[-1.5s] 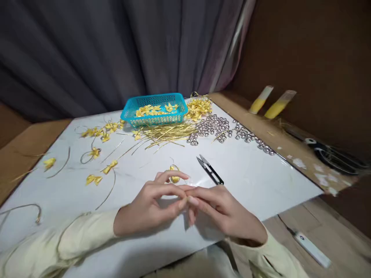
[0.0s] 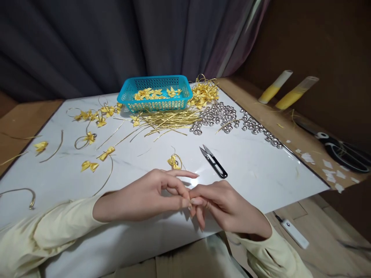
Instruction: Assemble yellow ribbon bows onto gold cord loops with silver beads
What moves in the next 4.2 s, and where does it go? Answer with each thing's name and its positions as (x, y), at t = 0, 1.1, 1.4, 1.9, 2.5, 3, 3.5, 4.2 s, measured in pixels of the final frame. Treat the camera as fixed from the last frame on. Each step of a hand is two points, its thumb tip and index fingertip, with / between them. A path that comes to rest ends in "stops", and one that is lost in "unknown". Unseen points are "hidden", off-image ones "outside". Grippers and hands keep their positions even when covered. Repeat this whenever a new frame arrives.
yellow ribbon bow with gold cord loop and silver bead: (174, 161) (174, 161) (174, 161) (174, 161) (154, 187) (152, 182) (157, 192) (147, 188)
left hand: (194, 204)/(193, 216) (188, 199)/(199, 200) (187, 195)/(197, 199) (134, 190)/(134, 199) (147, 179)/(156, 179) (139, 195)/(156, 174) (159, 189)/(165, 193) (154, 176)/(155, 195)
right hand: (197, 200)/(190, 216) (197, 197)/(177, 199) (196, 196)/(182, 204) (181, 174)/(185, 170) (167, 183)/(172, 188) (165, 175)/(169, 181) (163, 172)/(170, 186) (161, 182)/(167, 195)

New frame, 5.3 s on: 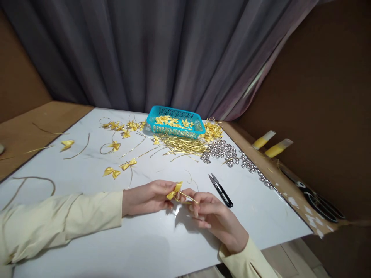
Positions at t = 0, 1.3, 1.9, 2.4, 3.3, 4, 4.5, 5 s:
yellow ribbon bow with gold cord loop and silver bead: (175, 192) (175, 189) (212, 132) hidden hidden hidden hidden hidden
left hand: (180, 189)/(182, 197) (178, 188)/(178, 188) (179, 194)/(173, 194) (179, 194)/(175, 193) (181, 202)/(183, 213) (178, 208)/(183, 212) (183, 202)/(184, 205) (183, 201)/(169, 209)
right hand: (193, 210)/(197, 212) (197, 203)/(194, 198) (216, 130)/(213, 132) (215, 108)/(218, 106) (179, 204)/(187, 214) (182, 200)/(185, 214) (193, 173)/(194, 179) (189, 178)/(195, 178)

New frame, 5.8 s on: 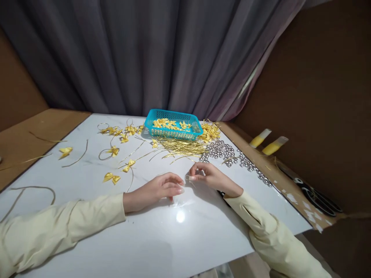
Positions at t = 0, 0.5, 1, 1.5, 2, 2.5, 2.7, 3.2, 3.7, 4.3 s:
thin sewing needle: (188, 177) (187, 178) (204, 161) hidden hidden hidden hidden hidden hidden hidden
thin yellow sewing thread: hidden hidden hidden hidden (319, 162) (307, 158) (306, 157) (312, 134) (300, 109) (265, 128)
left hand: (183, 190)/(184, 184) (195, 190)/(195, 198) (191, 181)/(195, 202) (261, 172)/(250, 177) (310, 144)/(310, 152) (328, 141)/(329, 146) (327, 145)/(328, 161) (302, 140)/(305, 150) (290, 122)/(295, 139) (280, 139)/(275, 157)
right hand: (188, 177)/(193, 179) (185, 173)/(190, 173) (206, 169)/(206, 163) (305, 156)/(301, 154) (339, 168)/(322, 178) (308, 143)/(307, 149) (307, 147)/(306, 150) (309, 152)/(310, 134) (307, 116)/(301, 110) (265, 121)/(249, 128)

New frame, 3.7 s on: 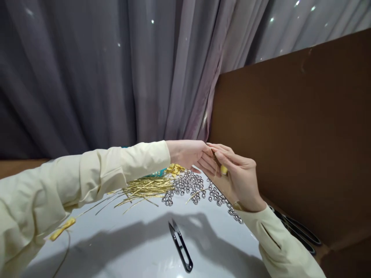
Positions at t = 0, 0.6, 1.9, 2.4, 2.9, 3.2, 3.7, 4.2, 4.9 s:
thin yellow sewing thread: (210, 148) (183, 169) (99, 214) (114, 210) (120, 203) (121, 194) (126, 197) (126, 202) (124, 198)
left hand: (215, 157)/(221, 173) (198, 178)/(201, 197) (92, 214)/(97, 233) (118, 209)/(104, 226) (120, 194)/(118, 203) (120, 188)/(116, 201) (122, 195)/(132, 194) (123, 204)/(131, 203) (123, 198)/(128, 201)
right hand: (218, 153)/(213, 148) (185, 161)/(178, 168) (106, 221)/(114, 230) (137, 207)/(121, 223) (135, 193)/(125, 207) (137, 190)/(128, 203) (140, 193)/(130, 203) (143, 196)/(134, 207) (133, 197)/(127, 208)

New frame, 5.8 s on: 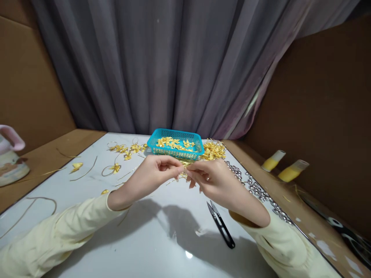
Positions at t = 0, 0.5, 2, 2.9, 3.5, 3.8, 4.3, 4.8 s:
thin yellow sewing thread: (185, 168) (185, 168) (189, 168) (180, 183) (175, 190) (183, 202) stops
left hand: (184, 168)/(185, 173) (185, 168)/(185, 172) (189, 171)/(177, 177) (179, 187)/(181, 194) (175, 186)/(181, 190) (180, 205)/(183, 209) (182, 200)/(181, 208) (183, 200)/(184, 210)
right hand: (194, 175)/(185, 181) (189, 170)/(182, 177) (193, 169)/(189, 174) (177, 194)/(177, 200) (173, 188)/(178, 201) (191, 201)/(186, 209) (190, 200)/(184, 195) (183, 202)/(180, 208)

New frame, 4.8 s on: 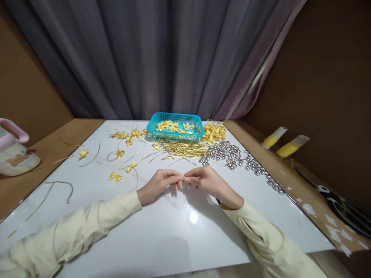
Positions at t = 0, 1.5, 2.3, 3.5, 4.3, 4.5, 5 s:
left hand: (184, 177)/(185, 185) (181, 178)/(180, 183) (185, 183)/(182, 188) (183, 186)/(185, 180) (184, 185)/(185, 184) stops
right hand: (184, 179)/(182, 184) (183, 180)/(182, 187) (189, 186)/(177, 188) (190, 180)/(184, 185) stops

